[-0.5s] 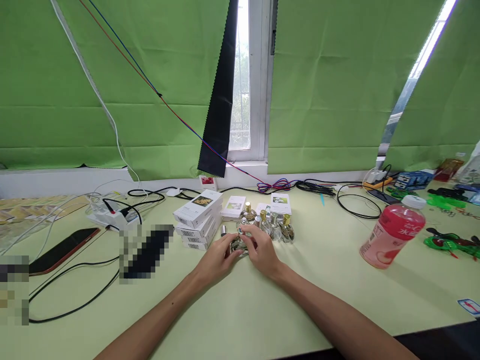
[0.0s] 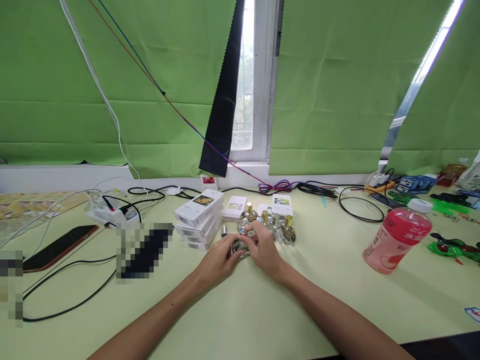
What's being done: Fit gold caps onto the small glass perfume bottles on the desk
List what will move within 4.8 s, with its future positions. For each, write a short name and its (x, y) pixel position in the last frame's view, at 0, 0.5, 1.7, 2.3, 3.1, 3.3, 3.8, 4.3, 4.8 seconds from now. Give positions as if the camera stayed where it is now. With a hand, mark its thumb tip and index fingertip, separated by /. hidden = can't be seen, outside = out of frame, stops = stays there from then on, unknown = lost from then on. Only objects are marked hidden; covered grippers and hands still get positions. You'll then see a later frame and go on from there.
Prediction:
small glass perfume bottle: (239, 246) (239, 245) (242, 249) (261, 250) (274, 247) stops
small glass perfume bottle: (244, 225) (244, 225) (244, 225) (244, 225) (244, 225) (244, 225) (248, 228) (234, 237) (228, 244)
left hand: (241, 250)/(243, 245) (243, 251)/(243, 245) (247, 258)/(246, 234) (234, 241)/(235, 235) (235, 246)/(234, 228) (240, 246)/(238, 222) (254, 235)/(241, 207) (239, 244)/(232, 214) (236, 248)/(231, 227)
right hand: (243, 235)/(244, 234) (240, 236)/(246, 236) (251, 238)/(246, 236) (263, 233)/(254, 230) (277, 230)/(268, 226) (278, 217)/(273, 215) (288, 204)/(288, 210) (285, 205)/(290, 222) (283, 210)/(291, 228)

